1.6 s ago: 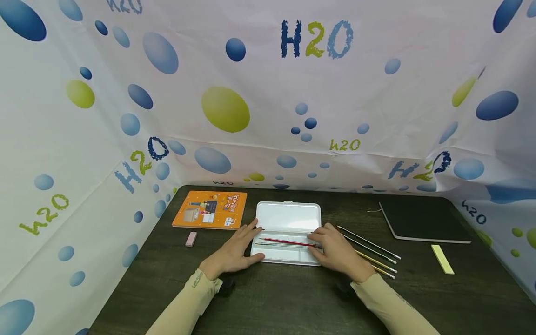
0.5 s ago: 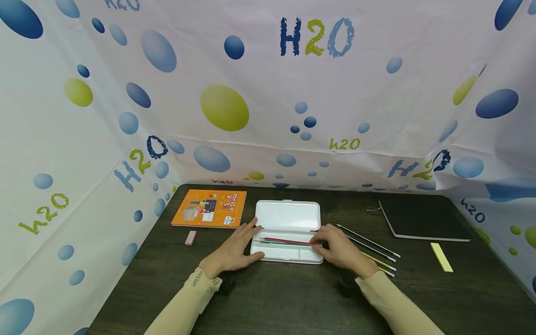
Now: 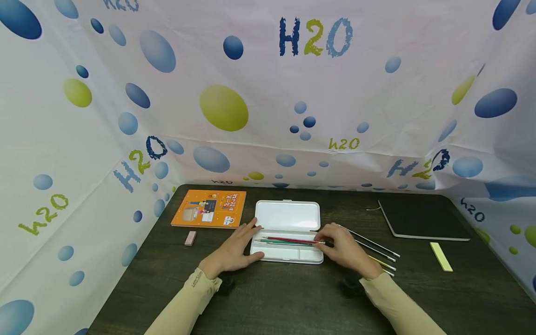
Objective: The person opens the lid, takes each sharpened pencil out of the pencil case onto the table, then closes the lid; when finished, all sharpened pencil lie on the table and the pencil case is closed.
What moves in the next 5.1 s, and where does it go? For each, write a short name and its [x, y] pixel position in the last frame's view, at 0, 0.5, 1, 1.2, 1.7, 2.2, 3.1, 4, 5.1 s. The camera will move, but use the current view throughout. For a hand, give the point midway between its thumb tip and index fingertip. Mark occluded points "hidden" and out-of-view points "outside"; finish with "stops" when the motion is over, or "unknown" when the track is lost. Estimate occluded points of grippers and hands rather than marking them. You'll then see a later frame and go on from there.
red pencil: [295, 241] [305, 242] [335, 245] [350, 248] [361, 259] [357, 261] [350, 259] stops
right hand: [314, 245] [330, 246] [362, 253] [379, 260] [392, 272] [384, 282] [381, 277] [333, 242] [305, 247]

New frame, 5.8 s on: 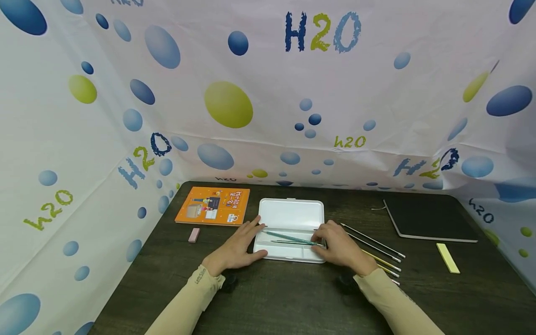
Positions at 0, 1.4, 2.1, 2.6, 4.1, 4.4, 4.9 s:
green pencil: [291, 238] [300, 239] [346, 245] [365, 260] [356, 266] stops
right hand: [311, 247] [323, 245] [371, 258] [396, 280] [383, 278] [370, 264] [335, 247]

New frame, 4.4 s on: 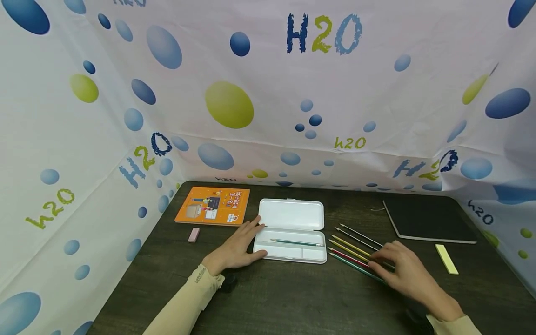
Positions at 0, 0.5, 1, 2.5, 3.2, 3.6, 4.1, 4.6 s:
dark green pencil: hidden hidden hidden [292, 243] [298, 242] [318, 244] [356, 259] [366, 274]
right hand: [369, 265] [334, 248] [317, 248] [315, 248] [323, 247] [346, 252] [393, 274] [401, 292]

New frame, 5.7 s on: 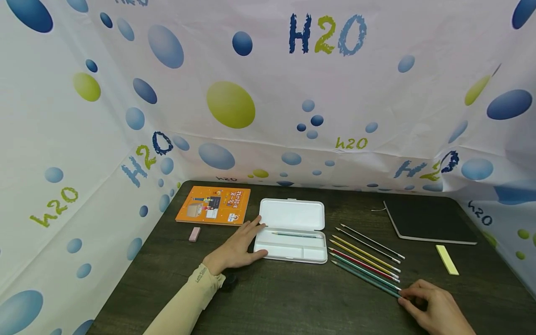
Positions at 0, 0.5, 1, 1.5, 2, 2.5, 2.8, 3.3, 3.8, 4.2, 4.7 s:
right hand: [399, 304] [392, 291] [366, 268] [337, 245] [315, 236] [312, 240] [312, 241] [315, 249] stops

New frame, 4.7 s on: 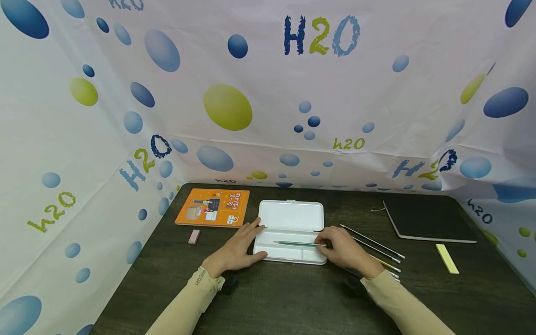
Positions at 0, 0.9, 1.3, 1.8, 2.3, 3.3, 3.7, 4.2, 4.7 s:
light green pencil: [300, 244] [332, 251] [355, 268] [360, 283] [360, 286] stops
right hand: [315, 248] [356, 263] [381, 282] [387, 299] [386, 303] [383, 295] [372, 262] [340, 234] [328, 213]

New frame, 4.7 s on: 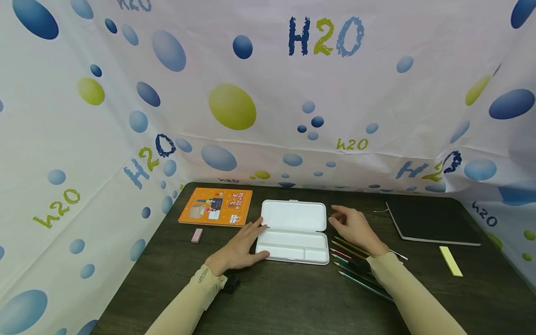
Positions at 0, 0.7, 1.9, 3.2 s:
white pencil case: [293, 233] [292, 231] [293, 240] [293, 246]
right hand: [331, 214] [322, 206] [326, 221] [323, 248]

